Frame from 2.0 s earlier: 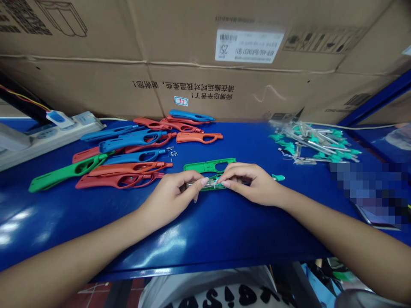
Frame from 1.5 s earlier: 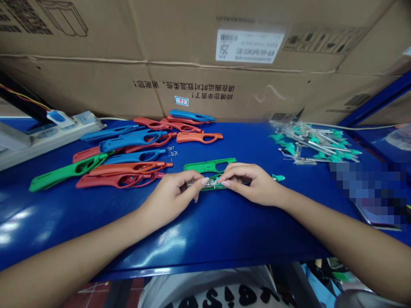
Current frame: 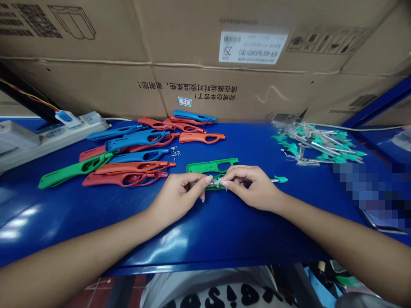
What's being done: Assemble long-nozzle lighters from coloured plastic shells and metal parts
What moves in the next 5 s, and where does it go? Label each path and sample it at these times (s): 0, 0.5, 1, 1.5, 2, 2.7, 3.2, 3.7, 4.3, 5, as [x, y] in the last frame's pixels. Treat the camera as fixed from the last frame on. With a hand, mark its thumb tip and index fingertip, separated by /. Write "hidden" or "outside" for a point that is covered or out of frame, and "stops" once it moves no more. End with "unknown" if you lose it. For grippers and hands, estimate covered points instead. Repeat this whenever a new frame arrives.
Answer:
left hand: [212, 179]/[206, 199] [212, 180]/[208, 201] [214, 182]/[208, 202] [212, 179]/[209, 199] [212, 179]/[207, 200] [213, 180]/[208, 201] [212, 179]/[208, 196] [206, 181]/[205, 182] [203, 187]/[207, 183] [202, 185]/[206, 185]
right hand: [222, 183]/[223, 188] [221, 181]/[224, 186] [221, 181]/[224, 188] [221, 177]/[221, 186] [222, 179]/[223, 183] [221, 178]/[222, 184] [221, 177]/[222, 182] [227, 171]/[225, 175] stops

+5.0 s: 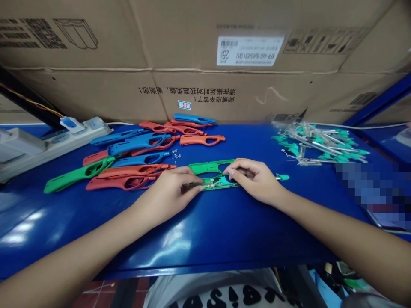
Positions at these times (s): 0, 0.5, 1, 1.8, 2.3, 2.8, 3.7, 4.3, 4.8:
right hand: [229, 172]/[226, 176] [229, 172]/[227, 176] [228, 173]/[224, 177] [228, 172]/[224, 177] [228, 173]/[225, 177] [228, 173]/[224, 177] [227, 176]/[221, 178] [227, 190]/[212, 187] [231, 186]/[217, 182]

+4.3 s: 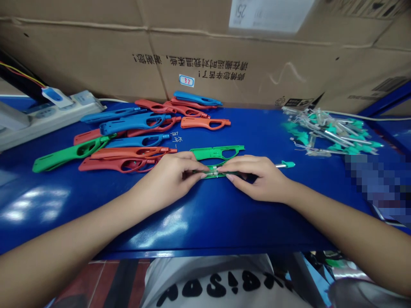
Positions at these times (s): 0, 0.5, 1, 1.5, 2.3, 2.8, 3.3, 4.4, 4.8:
green lighter body with metal nozzle: [215, 173] [216, 172] [222, 171] [227, 171] stops
left hand: [204, 174]/[215, 173] [205, 175]/[211, 172] [210, 181]/[219, 175] [209, 187]/[232, 176] [210, 186]/[231, 176] [211, 180]/[227, 177] [211, 179]/[228, 177] [210, 179]/[227, 178] [212, 177]/[219, 171]
right hand: [231, 177]/[215, 173] [236, 173]/[221, 168] [241, 172]/[240, 172] [240, 173]/[240, 174] [238, 173]/[238, 176] [236, 173]/[235, 176] [236, 174]/[234, 177] [238, 167]/[232, 167] [245, 158]/[235, 158]

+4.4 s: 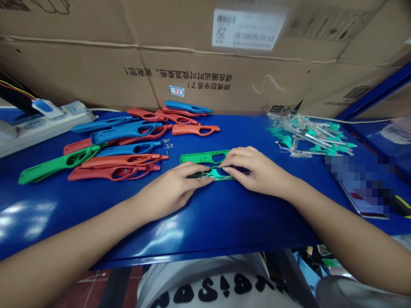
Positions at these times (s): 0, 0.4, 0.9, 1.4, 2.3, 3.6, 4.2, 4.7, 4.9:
green lighter body with metal nozzle: [216, 175] [215, 174] [211, 175] [210, 175] [211, 176] [207, 178] [209, 177] stops
green plastic shell half: [205, 157] [205, 157] [205, 157] [204, 158] [209, 160] [204, 174] [206, 174] stops
left hand: [200, 184]/[217, 181] [201, 181]/[208, 175] [195, 170]/[203, 161] [196, 172]/[205, 164] [197, 170]/[202, 155] [192, 183]/[198, 174] [196, 184]/[200, 173] [200, 181]/[201, 174] [200, 179]/[201, 174]
right hand: [226, 170]/[220, 171] [233, 162]/[224, 163] [228, 164]/[225, 163] [220, 177]/[216, 167] [230, 153]/[231, 154] [221, 182]/[217, 169] [225, 180]/[218, 169] [225, 180]/[222, 176] [225, 179]/[223, 174]

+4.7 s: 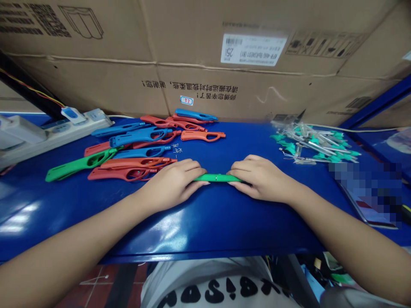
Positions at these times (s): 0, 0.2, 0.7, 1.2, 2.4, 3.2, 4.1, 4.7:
green lighter body with metal nozzle: [216, 179] [217, 177] [216, 177] [214, 181] [208, 174] [210, 182] [215, 182] [217, 177]
green plastic shell half: [215, 176] [215, 175] [214, 175] [211, 180] [205, 174] [207, 181] [211, 182] [214, 177]
left hand: [208, 184]/[208, 177] [207, 182]/[208, 177] [207, 184]/[209, 171] [212, 190]/[209, 183] [206, 183]/[208, 173] [210, 188]/[204, 195] [207, 190]/[214, 179] [206, 186]/[203, 181]
right hand: [231, 184]/[227, 179] [231, 182]/[229, 177] [232, 172]/[238, 176] [230, 182]/[221, 179] [239, 174]/[235, 157] [228, 181]/[225, 177] [229, 181]/[231, 181] [236, 178]/[232, 172]

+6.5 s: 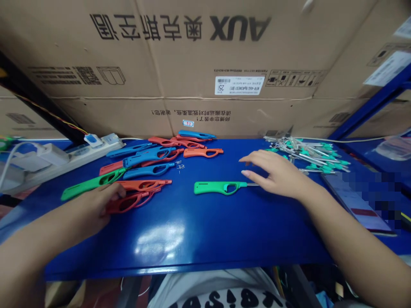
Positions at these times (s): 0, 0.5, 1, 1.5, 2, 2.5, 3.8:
green plastic shell half: [218, 187] [218, 187] [218, 187] [219, 189] [218, 194] [223, 194] [225, 193]
black and yellow screwdriver: [402, 218] [402, 218] outside [239, 146] [202, 156] [246, 164] [248, 166]
red plastic lighter shell: [122, 204] [123, 198] [114, 200] stops
left hand: [105, 210]/[128, 194] [112, 196]/[121, 186] [183, 201]/[186, 196] [209, 197]/[213, 188] [210, 204]/[218, 192] [215, 196]/[218, 185] [209, 197]/[215, 188]
right hand: [243, 175]/[239, 166] [358, 160]/[368, 166] [407, 197]/outside [222, 143]/[233, 141] [188, 153]/[194, 156] [248, 149]/[249, 161] [244, 153]/[247, 165]

